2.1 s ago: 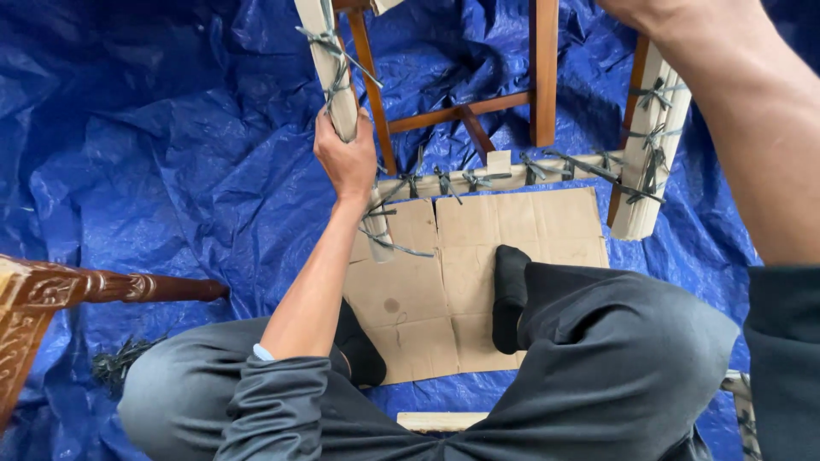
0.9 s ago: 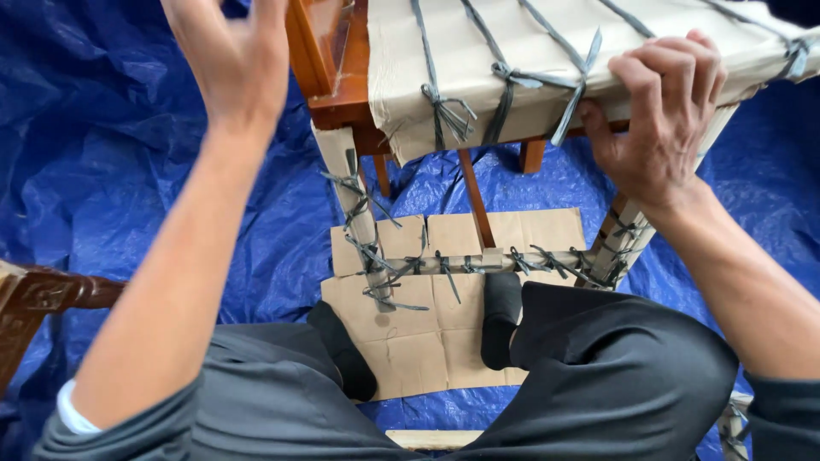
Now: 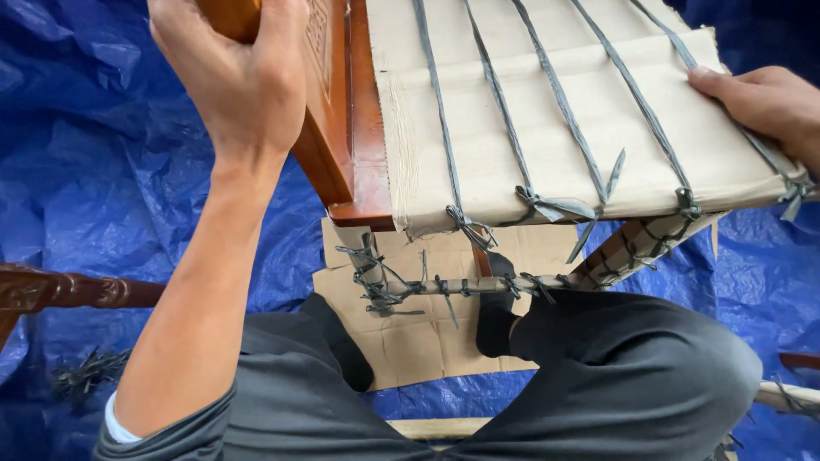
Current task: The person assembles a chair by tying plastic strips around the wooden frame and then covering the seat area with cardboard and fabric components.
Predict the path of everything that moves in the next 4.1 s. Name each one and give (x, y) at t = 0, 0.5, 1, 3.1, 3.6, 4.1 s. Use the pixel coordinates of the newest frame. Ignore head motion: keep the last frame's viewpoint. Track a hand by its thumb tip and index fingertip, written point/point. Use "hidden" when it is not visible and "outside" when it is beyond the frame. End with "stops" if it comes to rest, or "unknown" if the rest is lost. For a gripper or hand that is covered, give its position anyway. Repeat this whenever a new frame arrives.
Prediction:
wooden chair with cardboard-wrapped seat and legs: (512, 115) (505, 110) (496, 102) (513, 153) (469, 223) (252, 329)
left hand: outside/(255, 4) (293, 67)/outside (319, 97)/(270, 39) (321, 113)/(293, 107) (354, 196)/(285, 156) outside
right hand: (692, 82)/(695, 121) (674, 96)/(685, 130) (659, 105)/(673, 134) (680, 153)/(709, 150) unknown

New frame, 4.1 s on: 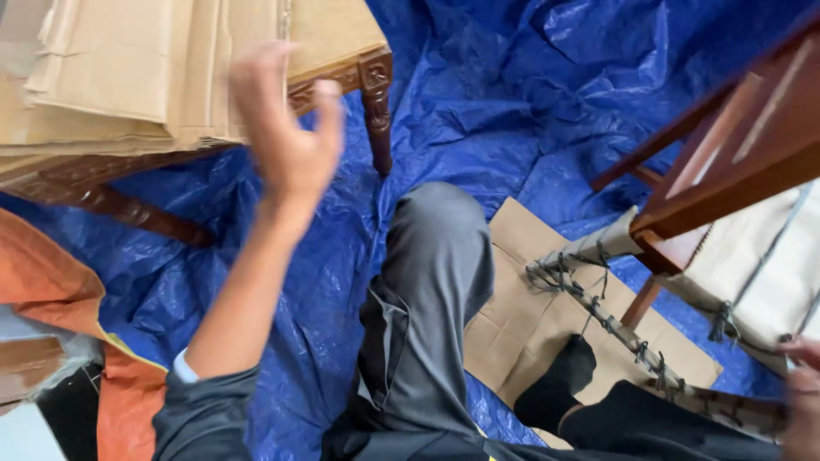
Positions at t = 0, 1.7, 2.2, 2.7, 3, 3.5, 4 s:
large folded brown cardboard sheet: (141, 70) outside outside outside outside outside outside
right hand: (774, 373)/(766, 360) (298, 205)/(354, 82) outside (537, 139)/(535, 108) (555, 152)/(553, 130) (540, 85)/(536, 70) outside

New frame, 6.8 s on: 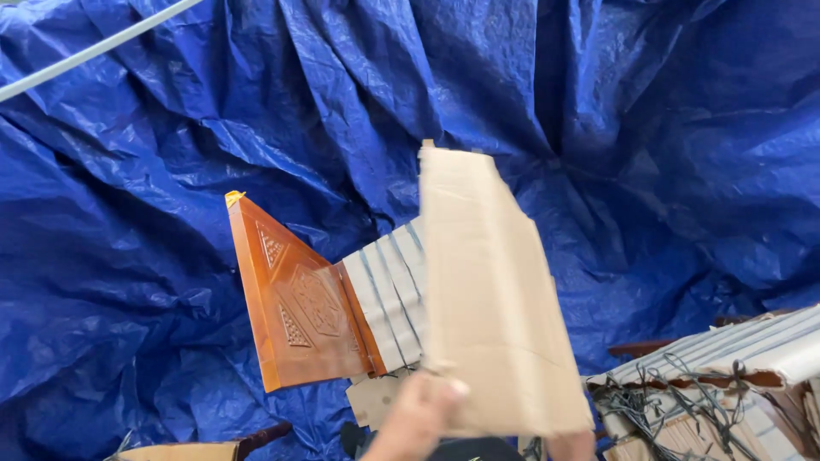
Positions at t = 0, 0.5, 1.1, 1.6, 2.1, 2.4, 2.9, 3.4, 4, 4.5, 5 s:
large folded brown cardboard sheet: (493, 301) (300, 283) (262, 294) (262, 286) (245, 293) (247, 289) (264, 282) (246, 292) (260, 320) (279, 301) (297, 289)
left hand: (442, 394)/(441, 374) (233, 377)/(217, 366) (228, 380)/(242, 372) (269, 380)/(278, 373) (278, 404)/(248, 373) (274, 398)/(251, 373) (296, 367)/(254, 338) (292, 386)/(248, 354) (310, 409)/(280, 384) (335, 395)/(300, 369) (330, 386)/(320, 375)

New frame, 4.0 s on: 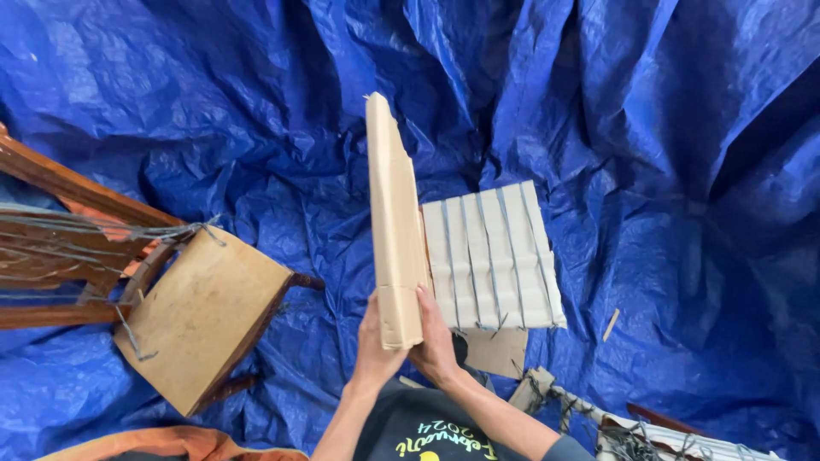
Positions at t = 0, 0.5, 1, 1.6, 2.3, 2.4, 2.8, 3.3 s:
large folded brown cardboard sheet: (396, 224) (418, 215) (434, 212) (439, 196) (395, 203) (397, 201) (395, 195) (423, 214)
left hand: (411, 322)/(393, 287) (432, 322)/(414, 284) (424, 310)/(419, 296) (457, 315)/(430, 263) (392, 327)/(378, 277) (399, 327)/(382, 274) (413, 319)/(395, 275) (419, 317)/(400, 286)
right hand: (399, 335)/(420, 288) (419, 317)/(442, 286) (421, 310)/(442, 278) (431, 306)/(454, 277) (407, 321)/(415, 286) (406, 319)/(418, 284) (415, 310)/(427, 284) (448, 337)/(454, 310)

